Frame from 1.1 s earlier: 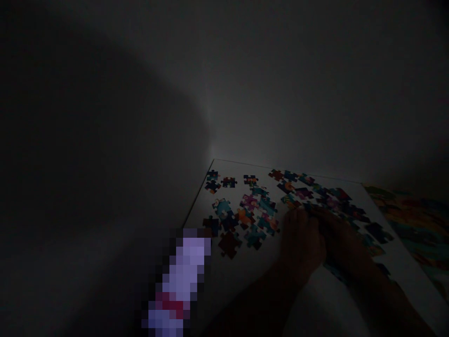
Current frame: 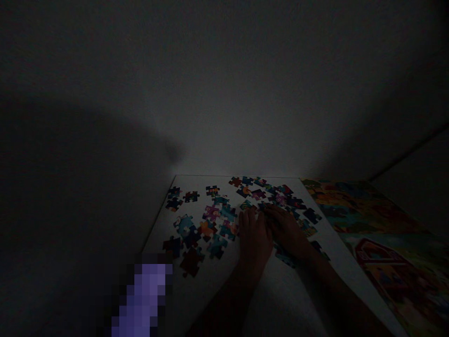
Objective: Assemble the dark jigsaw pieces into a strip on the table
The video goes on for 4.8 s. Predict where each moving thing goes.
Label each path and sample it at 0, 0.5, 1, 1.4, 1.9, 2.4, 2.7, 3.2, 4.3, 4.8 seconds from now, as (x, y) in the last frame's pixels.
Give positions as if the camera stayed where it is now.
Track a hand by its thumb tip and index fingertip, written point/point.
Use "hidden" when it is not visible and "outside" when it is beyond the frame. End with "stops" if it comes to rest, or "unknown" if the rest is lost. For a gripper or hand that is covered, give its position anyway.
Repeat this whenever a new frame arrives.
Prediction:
left hand: (263, 224)/(263, 213) (263, 224)/(266, 214) (269, 229)/(274, 225) (270, 229)/(274, 226) (270, 229)/(273, 225) (270, 228)/(273, 225) (270, 229)/(273, 227) (270, 228)/(273, 226) (271, 228)/(272, 227) (261, 224)/(253, 210)

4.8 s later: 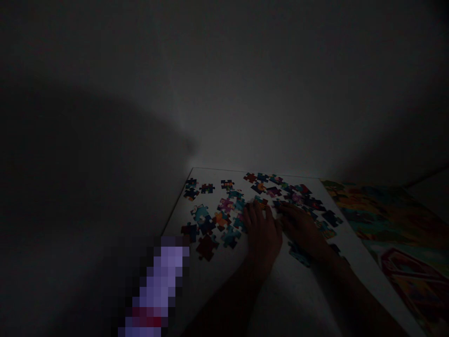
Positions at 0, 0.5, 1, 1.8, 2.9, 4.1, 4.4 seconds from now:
pink jigsaw piece: (226, 205) (226, 205) (226, 205) (226, 205) (219, 202) (217, 199) (217, 199)
left hand: (276, 220)/(267, 205) (276, 221)/(269, 207) (278, 220)/(270, 208) (275, 218)/(266, 202) (262, 210)/(262, 208) (247, 229)/(235, 212) (241, 231)/(219, 214)

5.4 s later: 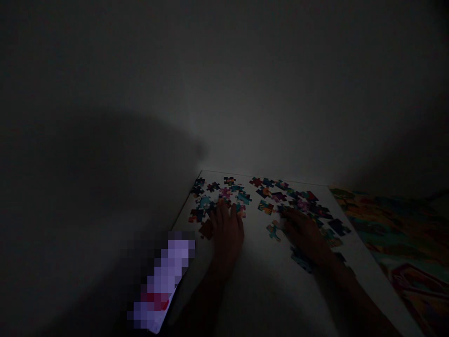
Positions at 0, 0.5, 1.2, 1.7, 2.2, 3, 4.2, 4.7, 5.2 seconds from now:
left hand: (238, 217)/(234, 206) (238, 216)/(235, 204) (242, 204)/(240, 196) (264, 216)/(270, 211) (255, 209)/(258, 202) (264, 219)/(266, 206) (277, 226)/(278, 214) (280, 230)/(284, 218) (293, 227)/(294, 215)
right hand: (286, 221)/(281, 213) (286, 220)/(280, 212) (286, 220)/(280, 212) (286, 220)/(280, 211) (274, 224)/(272, 211) (307, 265)/(317, 239) (316, 228)/(318, 215) (300, 277)/(302, 254) (307, 275)/(310, 252)

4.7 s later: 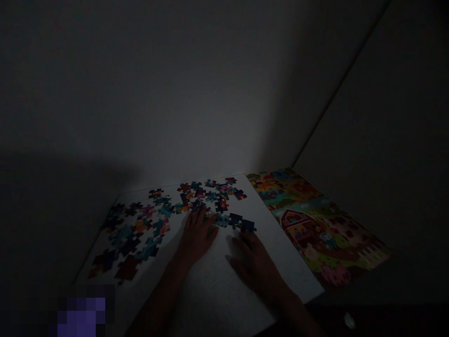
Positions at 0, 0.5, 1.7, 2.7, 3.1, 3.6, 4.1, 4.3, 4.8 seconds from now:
left hand: (214, 227)/(216, 215) (224, 219)/(224, 208) (203, 225)/(203, 212) (225, 222)/(222, 211) (224, 221)/(220, 210) (233, 226)/(234, 214) (219, 238)/(209, 221) (227, 249)/(224, 230) (194, 219)/(196, 207)
right hand: (232, 261)/(231, 240) (240, 254)/(239, 234) (232, 201)/(238, 193) (242, 202)/(241, 196) (238, 216)/(235, 206) (236, 222)/(232, 207) (227, 204)/(227, 195) (224, 210)/(224, 200) (226, 212)/(232, 199)

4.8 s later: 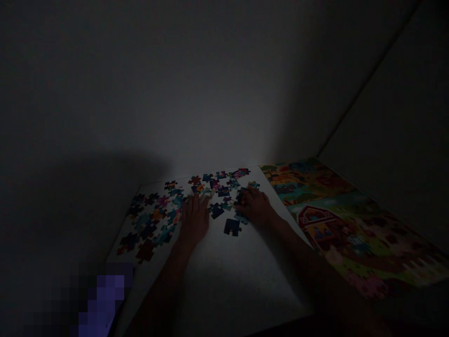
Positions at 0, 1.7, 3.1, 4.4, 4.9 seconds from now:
navy jigsaw piece with orange patch: hidden (257, 229) (237, 251) (255, 220) (230, 212)
left hand: (204, 211)/(206, 199) (222, 219)/(217, 207) (196, 280)/(195, 256) (184, 271)/(190, 257) (178, 271)/(185, 251)
right hand: (236, 205)/(242, 191) (258, 233)/(258, 217) (241, 262)/(241, 257) (255, 227)/(250, 221) (231, 215)/(228, 212)

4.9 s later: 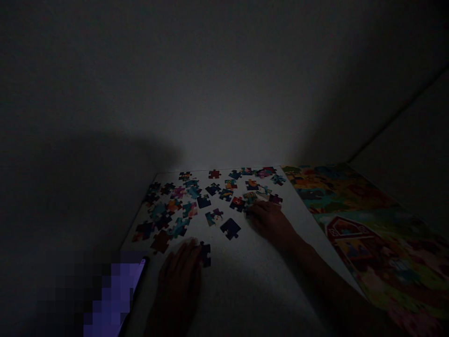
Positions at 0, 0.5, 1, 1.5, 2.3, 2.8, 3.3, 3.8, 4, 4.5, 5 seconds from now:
red and navy jigsaw piece: (238, 203) (238, 203) (238, 203) (241, 202) (248, 217) (250, 221) (250, 234) (246, 245) (242, 252) (234, 267) (227, 275)
dark navy jigsaw piece: (204, 255) (204, 255) (203, 263) (204, 264) (207, 263) (211, 260) (216, 257) (209, 256) stops
left hand: (193, 267)/(201, 247) (197, 269)/(199, 243) (201, 273)/(207, 259) (189, 277)/(201, 251) (194, 277)/(210, 255) (228, 258)/(233, 239) (212, 269)/(217, 245) (202, 269)/(207, 252) (201, 269)/(207, 253) (201, 269)/(207, 252) (201, 268)/(207, 260)
right hand: (251, 215)/(246, 212) (249, 215)/(245, 209) (261, 204)/(255, 200) (241, 217)/(235, 202) (249, 226)/(248, 208) (251, 229)/(251, 216) (252, 245)/(252, 228) (250, 256)/(249, 240) (248, 263)/(245, 247) (238, 281)/(235, 259) (231, 290)/(226, 267)

